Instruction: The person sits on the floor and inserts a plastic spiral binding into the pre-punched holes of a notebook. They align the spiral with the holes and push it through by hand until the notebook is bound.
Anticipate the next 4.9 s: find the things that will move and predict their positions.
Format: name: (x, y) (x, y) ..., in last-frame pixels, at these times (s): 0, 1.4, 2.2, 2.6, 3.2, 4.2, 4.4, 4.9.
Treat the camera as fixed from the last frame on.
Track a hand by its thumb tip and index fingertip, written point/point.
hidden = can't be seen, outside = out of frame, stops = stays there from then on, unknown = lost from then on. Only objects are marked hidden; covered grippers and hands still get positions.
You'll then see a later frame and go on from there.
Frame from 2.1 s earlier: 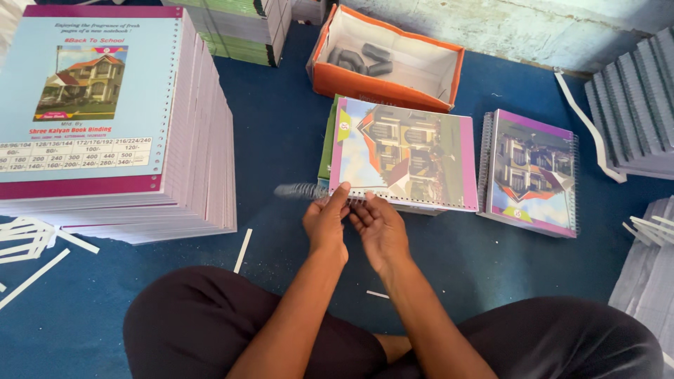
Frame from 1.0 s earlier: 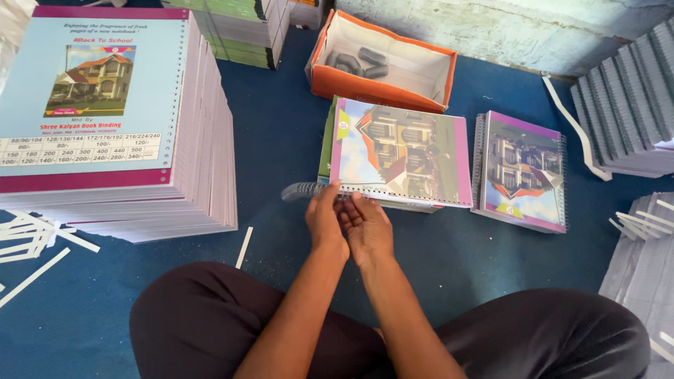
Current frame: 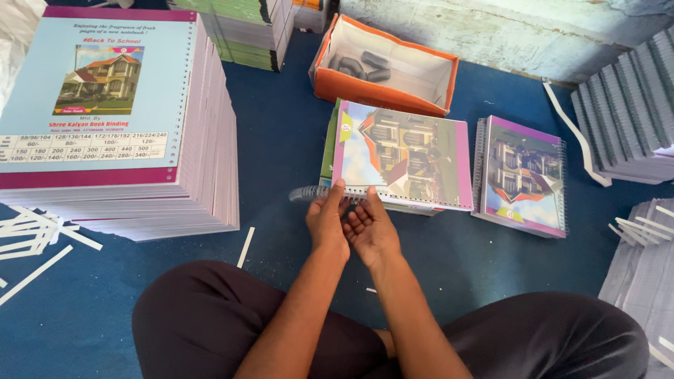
left hand: (338, 184)/(337, 191) (337, 188)/(329, 182) (347, 194)/(326, 189) (347, 186)/(337, 190) (350, 187)/(337, 191) (341, 182)/(332, 188) (339, 194)/(319, 188) (342, 186)/(329, 188)
right hand: (375, 189)/(362, 204) (370, 190)/(368, 193) (364, 185)/(361, 192) (364, 198)/(367, 195) (384, 194)/(368, 196) (370, 197)/(372, 190) (371, 190)/(368, 193) (365, 197)/(366, 191)

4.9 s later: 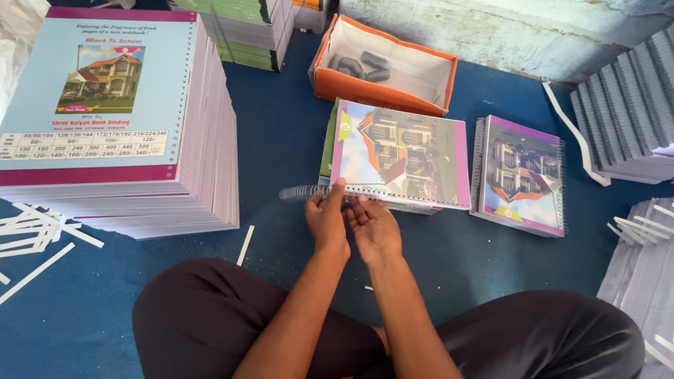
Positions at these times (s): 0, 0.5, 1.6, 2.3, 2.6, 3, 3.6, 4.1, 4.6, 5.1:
right hand: (364, 196)/(366, 190) (367, 193)/(362, 193) (388, 188)/(369, 194) (374, 188)/(367, 193) (369, 195)/(366, 193) (374, 193)/(366, 195) (379, 190)/(368, 197) (381, 189)/(368, 198) (389, 191)/(373, 197) (390, 188)/(372, 192)

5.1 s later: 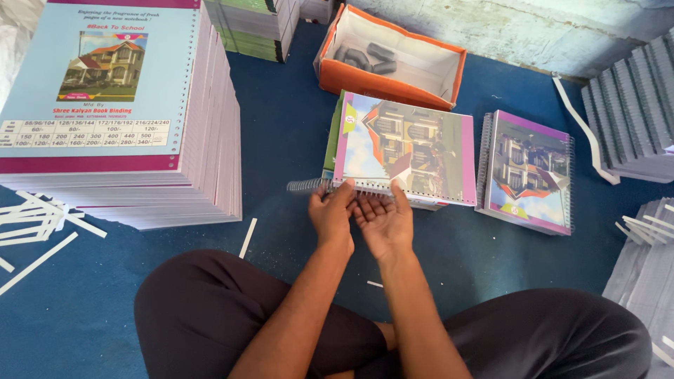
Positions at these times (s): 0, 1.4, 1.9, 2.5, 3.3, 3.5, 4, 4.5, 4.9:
right hand: (394, 185)/(376, 189) (380, 191)/(375, 189) (381, 187)/(371, 195) (400, 189)/(382, 194) (380, 191)/(378, 192) (383, 183)/(371, 194) (378, 189)/(376, 190) (378, 195)/(379, 189) (382, 184)/(372, 191)

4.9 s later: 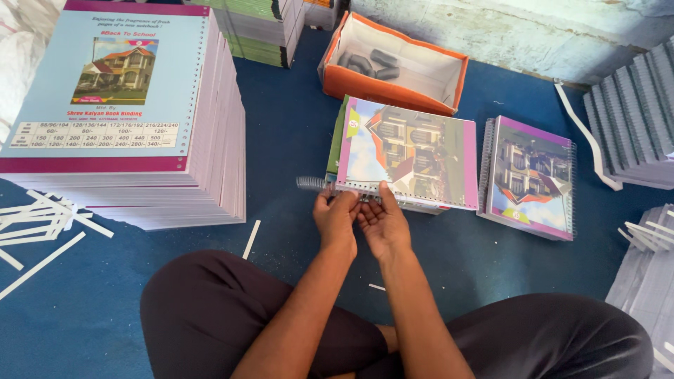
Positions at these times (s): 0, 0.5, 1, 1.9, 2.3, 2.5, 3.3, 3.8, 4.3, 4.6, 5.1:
left hand: (352, 191)/(339, 183) (349, 189)/(345, 184) (348, 188)/(341, 184) (348, 187)/(336, 185) (350, 180)/(342, 188) (353, 189)/(344, 184) (352, 188)/(350, 186) (347, 183)/(346, 183) (352, 180)/(348, 190) (349, 188)/(346, 185) (343, 181)/(346, 187)
right hand: (385, 186)/(375, 192) (386, 183)/(374, 195) (395, 188)/(381, 196) (409, 187)/(386, 198) (386, 194)/(382, 194) (391, 186)/(378, 197) (389, 184)/(379, 192) (388, 189)/(381, 195) (412, 194)/(396, 193) (412, 187)/(387, 200) (391, 194)/(388, 195)

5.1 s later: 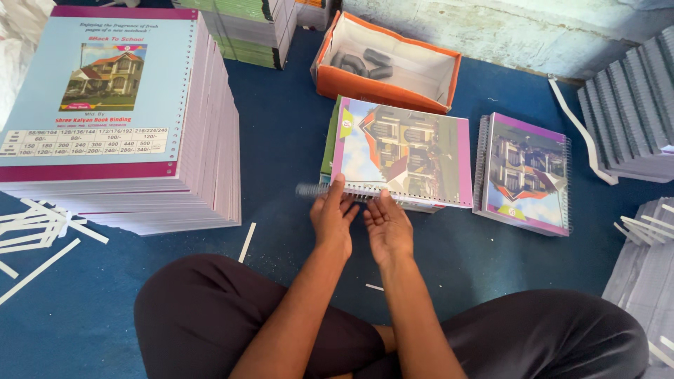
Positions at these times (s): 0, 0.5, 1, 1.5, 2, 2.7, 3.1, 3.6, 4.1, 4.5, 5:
left hand: (338, 182)/(342, 187) (346, 179)/(344, 189) (348, 191)/(345, 190) (351, 190)/(348, 183) (346, 186)/(347, 188) (346, 184)/(346, 188) (352, 185)/(347, 194) (355, 195)/(350, 186) (347, 186)/(347, 187) (353, 186)/(350, 193) (352, 193)/(349, 186)
right hand: (387, 193)/(384, 194) (385, 194)/(383, 192) (390, 185)/(379, 190) (385, 188)/(378, 195) (387, 194)/(382, 196) (411, 189)/(391, 197) (407, 197)/(397, 196) (398, 189)/(386, 200) (391, 196)/(388, 196) (397, 195)/(387, 195) (391, 191)/(385, 199)

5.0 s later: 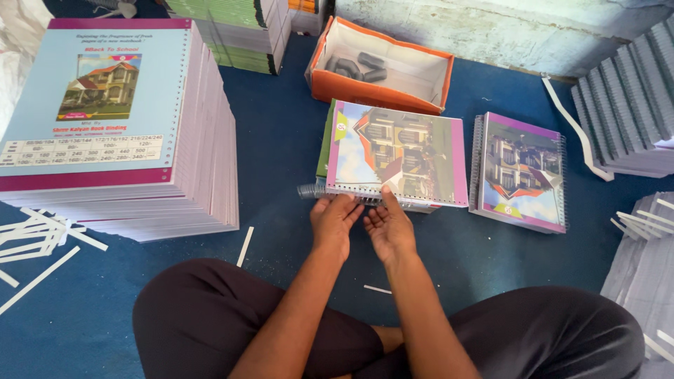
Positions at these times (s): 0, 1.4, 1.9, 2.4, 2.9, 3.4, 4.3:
right hand: (388, 190)/(382, 199) (411, 192)/(393, 196) (411, 184)/(392, 203) (396, 196)/(389, 195) (399, 191)/(388, 205) (408, 196)/(392, 196) (396, 193)/(388, 201)

